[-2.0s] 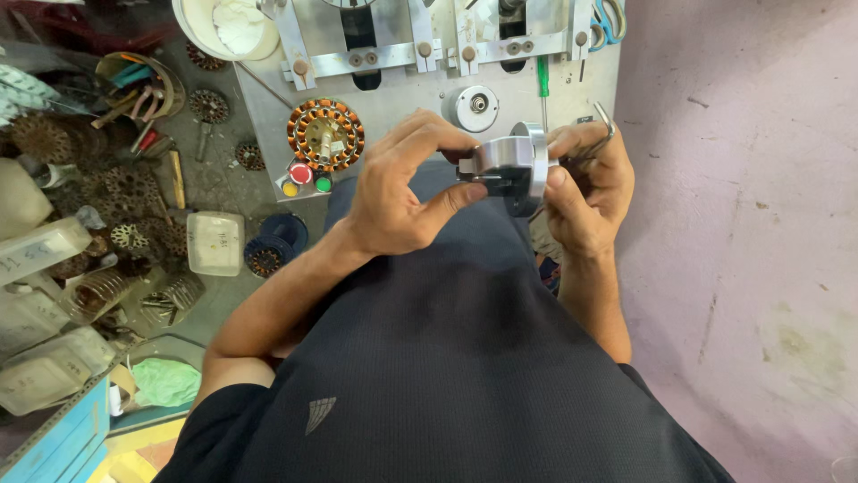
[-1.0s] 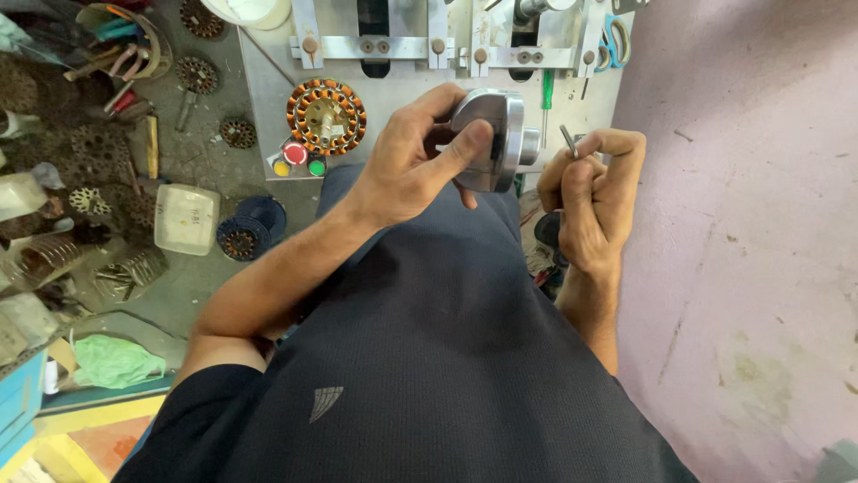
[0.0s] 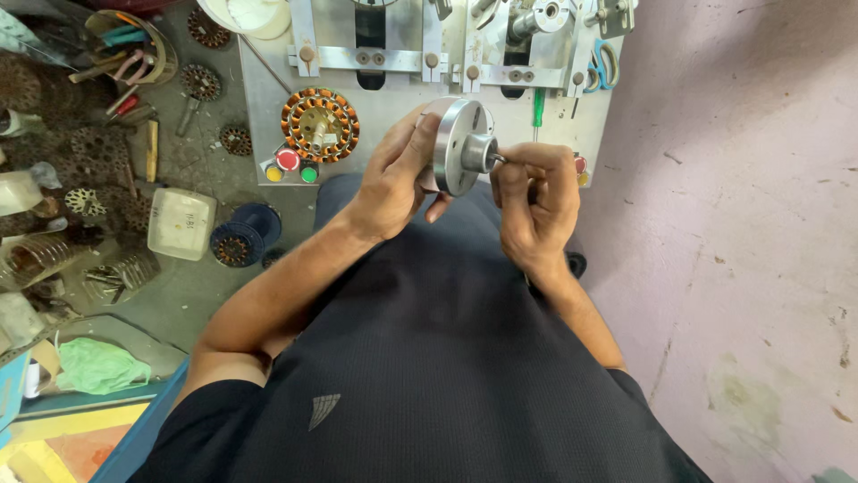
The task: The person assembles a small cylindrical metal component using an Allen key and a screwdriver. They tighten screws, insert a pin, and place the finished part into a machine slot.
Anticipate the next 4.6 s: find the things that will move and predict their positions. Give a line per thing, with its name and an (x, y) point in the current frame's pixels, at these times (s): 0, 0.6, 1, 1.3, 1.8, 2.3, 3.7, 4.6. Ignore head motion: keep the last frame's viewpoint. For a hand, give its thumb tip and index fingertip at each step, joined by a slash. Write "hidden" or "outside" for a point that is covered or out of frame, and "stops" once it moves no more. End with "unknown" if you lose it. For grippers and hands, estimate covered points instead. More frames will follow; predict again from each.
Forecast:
flanged metal head with slotted block: (459, 146) (482, 165) (490, 121) (498, 87) (490, 94) (471, 109) stops
metal cylinder with center bore: (468, 119) (468, 119) (468, 119) (468, 119) (468, 119) (447, 110) (454, 115) (457, 114)
Allen key: (500, 158) (514, 179) (564, 126) (539, 94) (520, 103) (509, 127) (510, 118) (512, 117)
left hand: (425, 114)/(469, 119) (468, 136)/(485, 159) (484, 109)/(488, 127) (508, 83)/(484, 89) (510, 100)/(477, 90) (421, 118)/(415, 95) (425, 97)/(412, 101) outside/(358, 12)
right hand: (506, 163)/(510, 154) (522, 183)/(521, 177) (563, 119)/(561, 122) (537, 97)/(542, 100) (518, 110)/(522, 94) (499, 115)/(501, 109) stops

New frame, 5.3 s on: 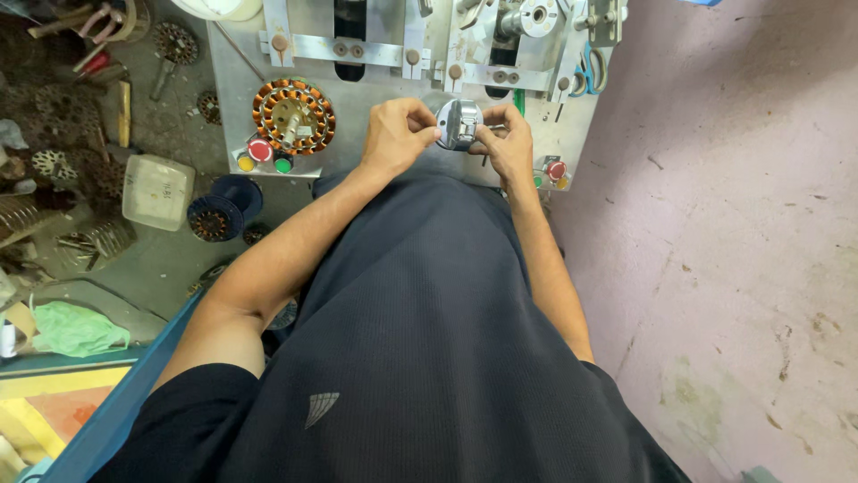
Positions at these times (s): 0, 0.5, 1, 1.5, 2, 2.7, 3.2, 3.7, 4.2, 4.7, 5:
Allen key: (493, 131) (492, 133) (493, 132) (492, 132) (493, 133) (490, 132) (491, 131) (484, 147) (487, 142) hidden hidden
left hand: (438, 130)/(433, 124) (450, 128)/(443, 122) (451, 131)/(440, 120) (442, 123)/(441, 118) (439, 124)/(439, 120) (440, 122)/(441, 106) (443, 120)/(448, 100) (441, 144)/(448, 98) (443, 113)/(445, 93) (444, 146)/(453, 107) (479, 167)/(469, 119)

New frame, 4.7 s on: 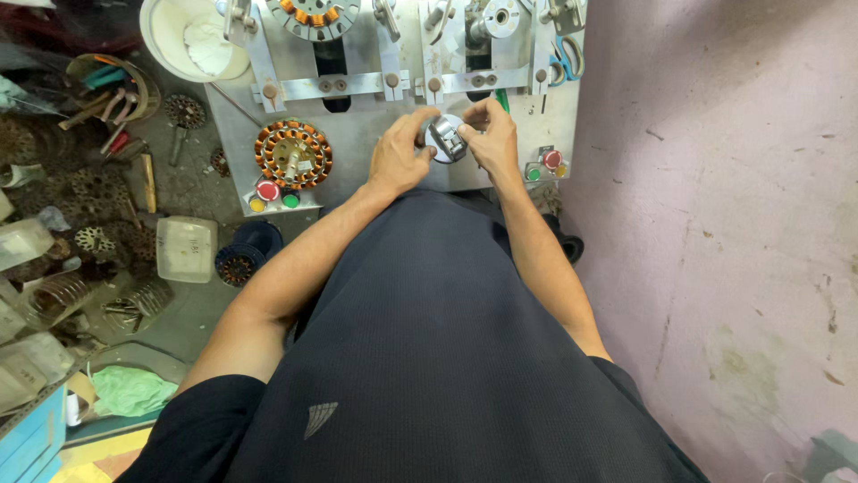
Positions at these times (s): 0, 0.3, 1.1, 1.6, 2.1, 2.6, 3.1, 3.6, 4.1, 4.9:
flanged metal head with slotted block: (446, 138) (456, 136) (474, 124) (477, 120) (476, 120) (474, 113) (475, 117) (477, 125) (475, 124) (484, 124)
Allen key: hidden hidden (512, 113) (509, 111) (496, 117) (489, 122) (492, 120) (537, 103) (518, 124) (505, 130)
left hand: (434, 151)/(435, 112) (470, 164)/(451, 119) (485, 147)/(468, 105) (489, 143)/(472, 100) (490, 142)/(471, 102) (488, 139)/(469, 99) (490, 142)/(469, 99) (487, 149)/(476, 107) (494, 140)/(458, 143) (496, 147)/(478, 112)
right hand: (460, 127)/(469, 115) (466, 124)/(473, 115) (514, 114)/(513, 104) (512, 112)/(512, 101) (487, 118)/(498, 109) (480, 126)/(496, 118) (481, 121)/(491, 110) (528, 106)/(531, 96) (524, 118)/(530, 115) (499, 130)/(498, 123)

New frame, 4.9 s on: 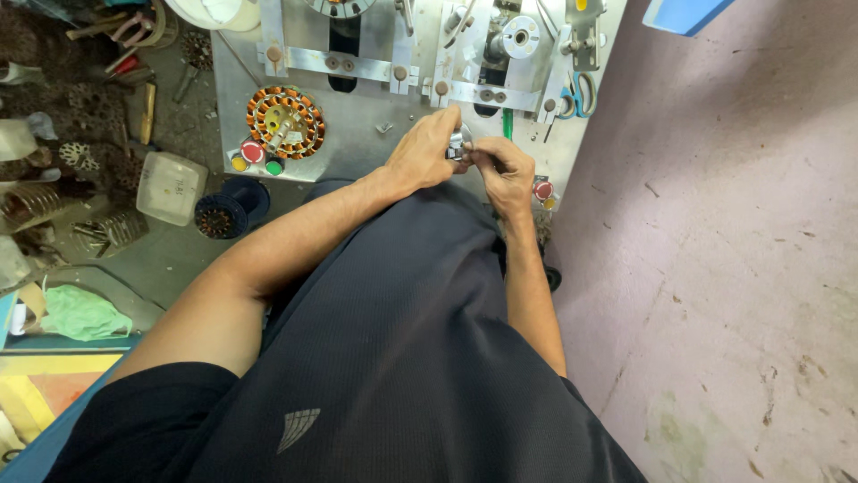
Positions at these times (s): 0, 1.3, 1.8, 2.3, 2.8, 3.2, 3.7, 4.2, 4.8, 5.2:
Allen key: (477, 153) (481, 154) (474, 151) (499, 139) (488, 159) (477, 155) (474, 150) (479, 156) (469, 151) (472, 155)
left hand: (466, 167)/(455, 128) (470, 161)/(456, 127) (470, 168)/(454, 129) (466, 169)/(456, 127) (454, 177)/(463, 129) stops
right hand: (472, 151)/(471, 145) (476, 151)/(478, 146) (469, 151)/(476, 147) (494, 151)/(500, 137) (480, 157)/(476, 144) (478, 154)/(470, 147) (479, 154)/(475, 141) (470, 156)/(471, 142) stops

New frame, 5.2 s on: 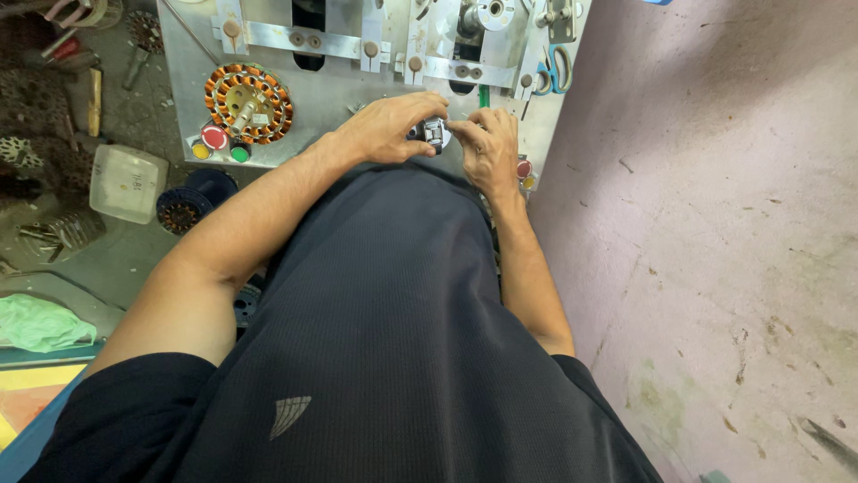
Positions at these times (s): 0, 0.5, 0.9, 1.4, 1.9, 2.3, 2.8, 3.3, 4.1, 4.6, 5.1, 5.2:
flanged metal head with slotted block: (433, 131) (441, 138) (415, 113) (415, 122) (426, 115) (416, 113) (418, 143) outside outside outside outside outside
metal cylinder with center bore: hidden hidden hidden hidden hidden (411, 125) (417, 115) outside outside outside outside outside
Allen key: (456, 131) (493, 119) (454, 142) (442, 128) (449, 130) (453, 124) (463, 114) (476, 101) stops
left hand: (432, 156)/(441, 117) (443, 161)/(432, 123) (423, 136)/(390, 113) (426, 146)/(411, 105) (425, 140)/(415, 96) (399, 82)/(413, 126) (426, 111)/(423, 122) outside outside outside outside outside
right hand: (457, 133)/(451, 126) (490, 113)/(486, 103) (451, 138)/(452, 126) (437, 125)/(434, 115) (446, 131)/(450, 127) (446, 132)/(455, 132) (444, 105)/(440, 123) outside outside outside outside outside

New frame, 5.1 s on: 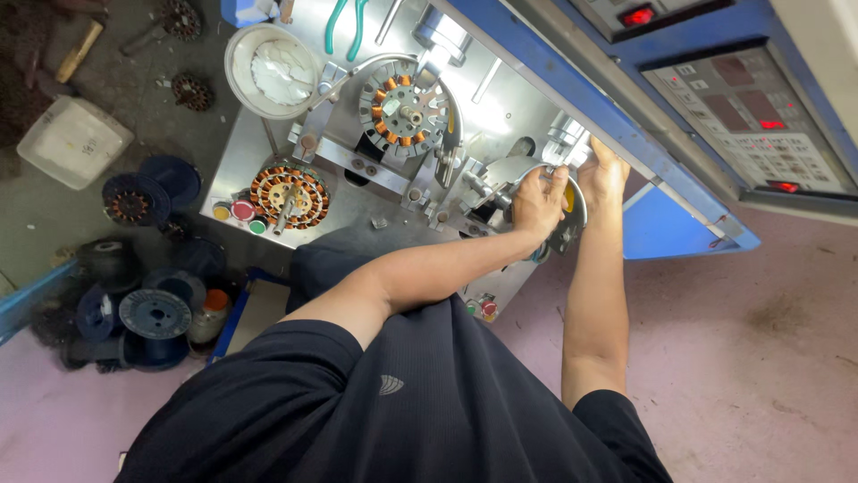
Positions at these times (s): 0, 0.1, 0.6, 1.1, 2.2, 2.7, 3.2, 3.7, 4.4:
flanged metal head with slotted block: (562, 152) (558, 152) (531, 175) (531, 175) (531, 175) (531, 175) (531, 175) (531, 175) hidden
metal cylinder with center bore: (570, 133) (567, 135) (545, 152) (545, 152) (545, 152) (545, 152) (545, 152) (545, 152) hidden
small screws: (379, 223) (379, 223) hidden hidden hidden hidden (369, 267) (495, 247) hidden
left hand: (564, 170)/(558, 179) (563, 171)/(555, 181) (401, 243)/(392, 241) (340, 235)/(340, 223) (331, 261)/(326, 252) (333, 264)/(331, 255) (359, 280)/(367, 255) (495, 250)/(491, 236) (563, 143)/(577, 130)
right hand: (596, 139)/(602, 127) (593, 138)/(596, 129) (481, 244)/(489, 250) (346, 255)/(355, 248) (357, 279)/(351, 265) (350, 272)/(348, 265) (378, 269)/(381, 260) (494, 254)/(495, 255) (578, 135)/(586, 134)

